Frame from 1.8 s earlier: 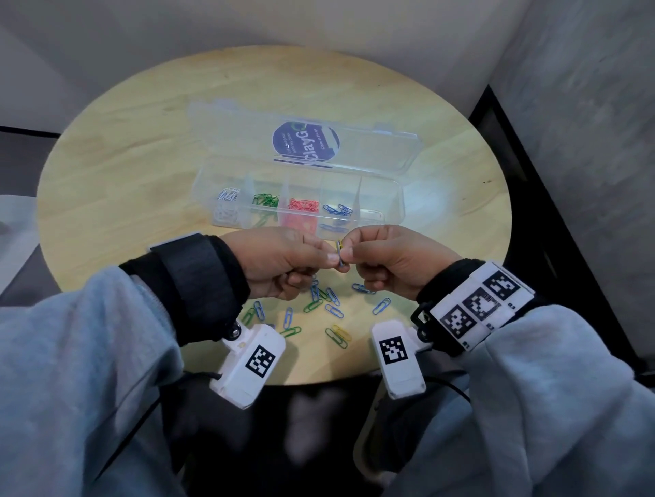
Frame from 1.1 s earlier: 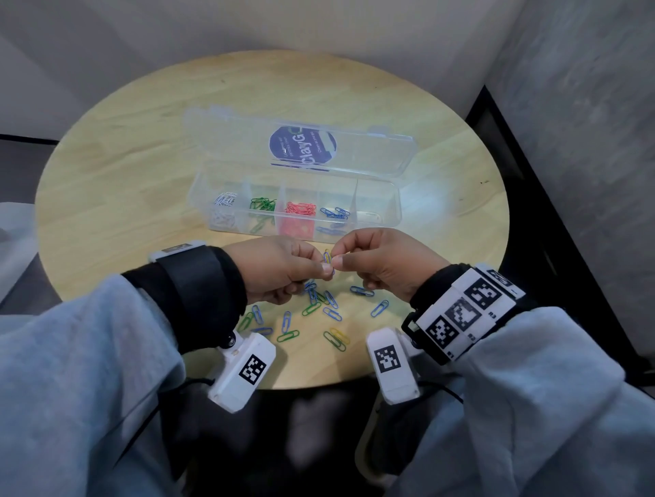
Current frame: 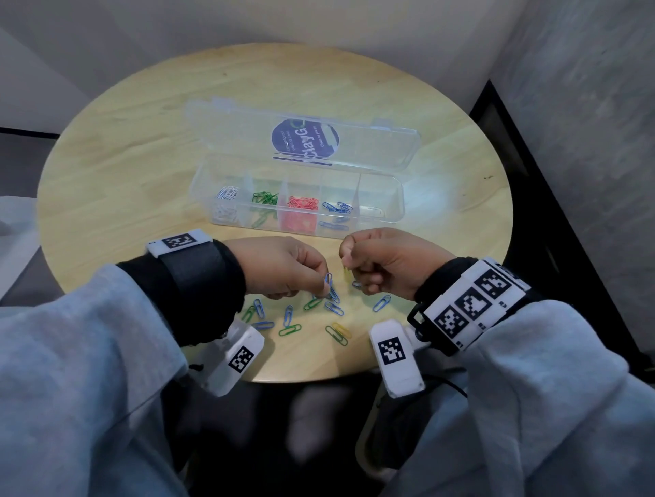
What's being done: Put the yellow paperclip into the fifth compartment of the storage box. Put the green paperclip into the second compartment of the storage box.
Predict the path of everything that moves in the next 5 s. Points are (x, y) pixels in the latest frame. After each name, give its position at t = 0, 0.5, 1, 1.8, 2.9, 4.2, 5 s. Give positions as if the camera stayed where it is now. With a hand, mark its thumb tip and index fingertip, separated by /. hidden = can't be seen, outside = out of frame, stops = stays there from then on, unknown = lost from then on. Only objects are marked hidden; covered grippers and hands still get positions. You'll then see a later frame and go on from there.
bunch of yellow paperclips: hidden hidden hidden (279, 237) (289, 247) (372, 210) (372, 210)
small bunch of yellow paperclips: hidden (371, 298) hidden hidden (408, 225) (377, 209) (377, 209)
yellow paperclip: (342, 330) (342, 330) (345, 334) (369, 237) (379, 207) hidden hidden
left hand: (328, 299)/(316, 294) (290, 294)/(277, 294) (294, 281)/(269, 280) (260, 250)/(301, 224) (282, 249)/(315, 233) (352, 251)/(369, 252) (319, 286)/(326, 284)
right hand: (346, 265)/(354, 260) (355, 289)/(339, 287) (342, 329)/(348, 321) (368, 254)/(380, 244) (385, 214)/(394, 209) (411, 262)/(415, 265) (410, 261)/(405, 262)

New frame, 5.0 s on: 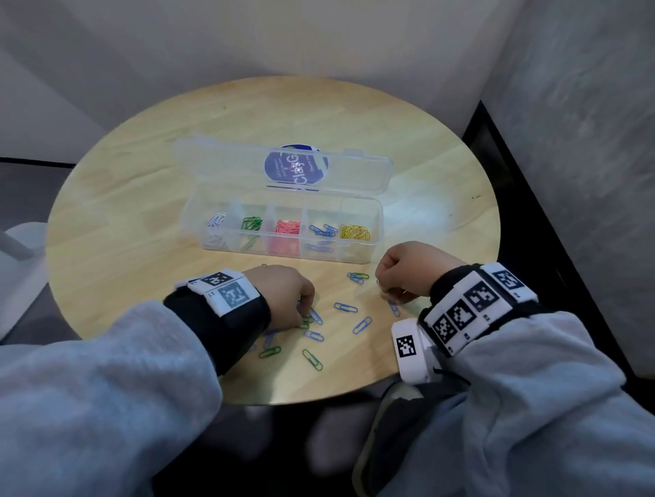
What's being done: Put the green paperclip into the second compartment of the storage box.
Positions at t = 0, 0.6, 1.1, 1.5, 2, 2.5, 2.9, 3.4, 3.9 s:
bunch of green paperclips: hidden hidden hidden hidden (188, 318) hidden hidden hidden (175, 290)
green paperclip: (312, 360) (312, 360) (312, 360) (312, 360) (312, 360) (295, 363) hidden hidden hidden
green paperclip: (270, 351) (270, 351) (270, 351) (270, 351) (270, 351) (270, 351) (270, 351) (260, 354) (258, 358)
left hand: (300, 308)/(308, 306) (300, 323)/(302, 314) (294, 323)/(292, 319) (246, 299)/(250, 283) (223, 286)/(216, 308) (227, 339)/(227, 334) (216, 341)/(219, 339) (225, 335)/(215, 334) (199, 279)/(204, 269)
right hand: (390, 283)/(383, 284) (385, 282)/(364, 280) (369, 297)/(374, 295) (353, 292)/(331, 295) (307, 346)/(326, 344) (308, 359)/(306, 367) (274, 357)/(272, 345) (268, 354)/(265, 351) (259, 356)/(256, 352)

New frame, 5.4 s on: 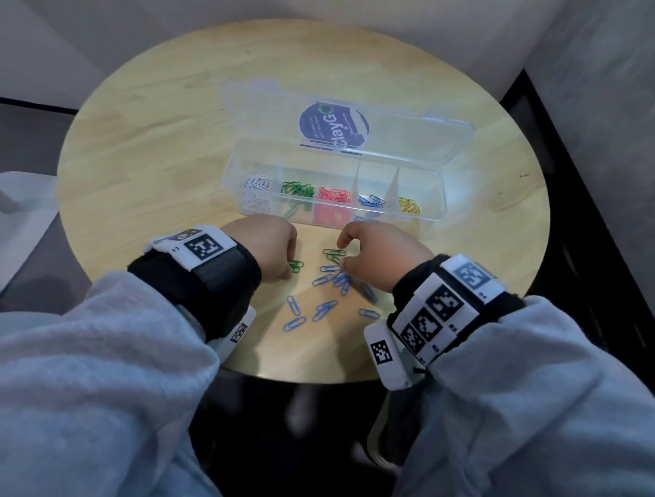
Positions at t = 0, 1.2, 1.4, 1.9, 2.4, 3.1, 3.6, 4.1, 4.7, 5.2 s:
bunch of green paperclips: hidden hidden hidden hidden hidden (247, 200) (255, 196) (258, 185) (278, 167) (298, 188)
small bunch of green paperclips: hidden hidden hidden (358, 270) (347, 265) (345, 257) hidden hidden (293, 187) hidden
left hand: (289, 269)/(290, 258) (288, 280)/(279, 270) (288, 280)/(281, 272) (286, 279)/(280, 273) (288, 276)/(279, 272) (262, 188)/(261, 193) (247, 173)/(259, 182) (249, 162)/(277, 169) (260, 102)/(288, 147) (297, 180)/(295, 174)
right hand: (343, 255)/(336, 242) (342, 264)/(341, 274) (338, 268)/(345, 263) (339, 267)/(333, 264) (331, 262)/(327, 256) (344, 248)/(332, 248) (306, 311)/(301, 301) (316, 289)/(323, 282) (305, 170)/(298, 159) (347, 222)/(334, 210)

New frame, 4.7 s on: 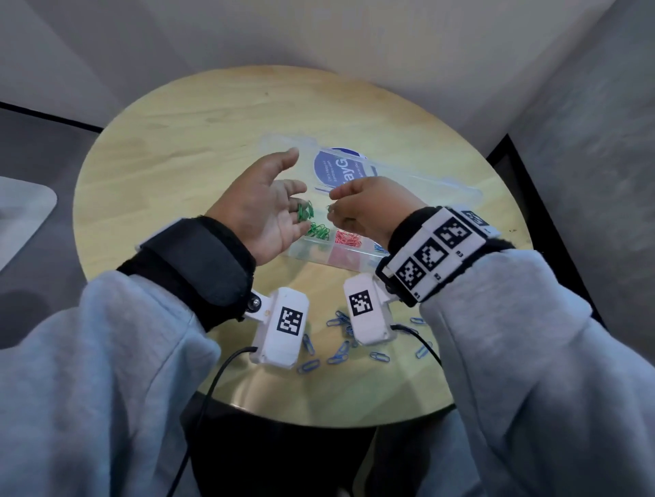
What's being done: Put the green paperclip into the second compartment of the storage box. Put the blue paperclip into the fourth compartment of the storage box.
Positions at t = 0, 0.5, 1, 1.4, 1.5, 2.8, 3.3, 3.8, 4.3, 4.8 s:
bunch of green paperclips: (304, 211) (320, 231) stops
bunch of blue paperclips: hidden hidden hidden hidden hidden (328, 297) hidden hidden hidden (350, 307)
left hand: (302, 157)/(314, 193) (333, 231)/(329, 223) (311, 371)/(318, 322) (314, 351)/(314, 336) (316, 355)/(317, 337) (342, 287)/(358, 288) (339, 352)/(316, 331) (344, 346)/(335, 329) (349, 335)/(343, 330) (365, 297)/(359, 295)
right hand: (332, 218)/(327, 207) (370, 270)/(361, 259) (369, 344)/(351, 305) (351, 331)/(340, 315) (350, 330)/(343, 319) (378, 307)/(368, 307) (399, 299)/(425, 312) (429, 340)/(427, 322) (407, 344)/(407, 333) (412, 342)/(411, 345)

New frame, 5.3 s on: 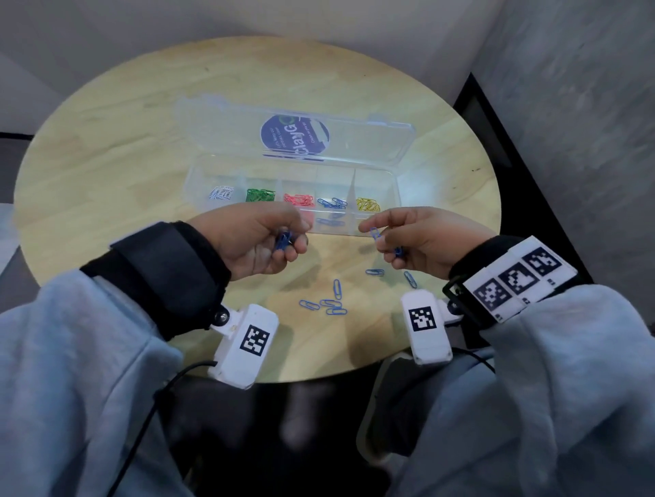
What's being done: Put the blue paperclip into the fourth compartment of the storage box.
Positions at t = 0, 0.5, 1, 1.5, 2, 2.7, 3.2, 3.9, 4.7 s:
bunch of blue paperclips: (283, 240) (289, 240) (295, 241) (300, 241) (306, 251) hidden hidden hidden (275, 240)
left hand: (308, 230)/(311, 226) (304, 301)/(312, 295) (315, 283)/(309, 275) (337, 233)/(310, 234) (341, 228)/(321, 229) (345, 297)/(344, 270) (331, 301)/(335, 286) (331, 282)/(325, 289) (281, 238)/(280, 230)
right hand: (379, 245)/(368, 235) (406, 276)/(418, 272) (405, 284)/(407, 284) (393, 252)/(383, 258) (377, 276)/(390, 266) (388, 280)/(393, 276) (381, 279)/(395, 275) (381, 293)/(385, 288) (344, 323)/(360, 312)

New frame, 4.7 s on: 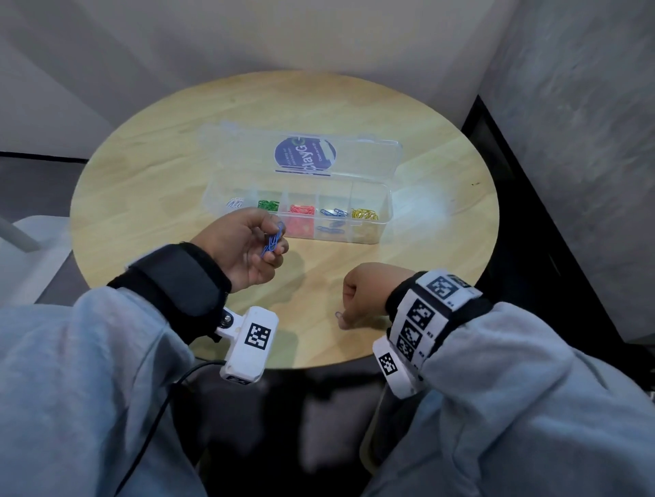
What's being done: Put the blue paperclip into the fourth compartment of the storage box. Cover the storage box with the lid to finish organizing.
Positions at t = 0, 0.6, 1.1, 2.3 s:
clear plastic box lid: (301, 154) (301, 154) (301, 154) (294, 206)
bunch of blue paperclips: (273, 241) (305, 220) (331, 217) (331, 217)
left hand: (276, 237)/(275, 230) (312, 210)/(310, 211) (328, 178)/(338, 175) (215, 226)/(219, 200)
right hand: (336, 319)/(351, 311) (355, 218)/(367, 217) (347, 186)/(342, 175) (350, 238)/(351, 196)

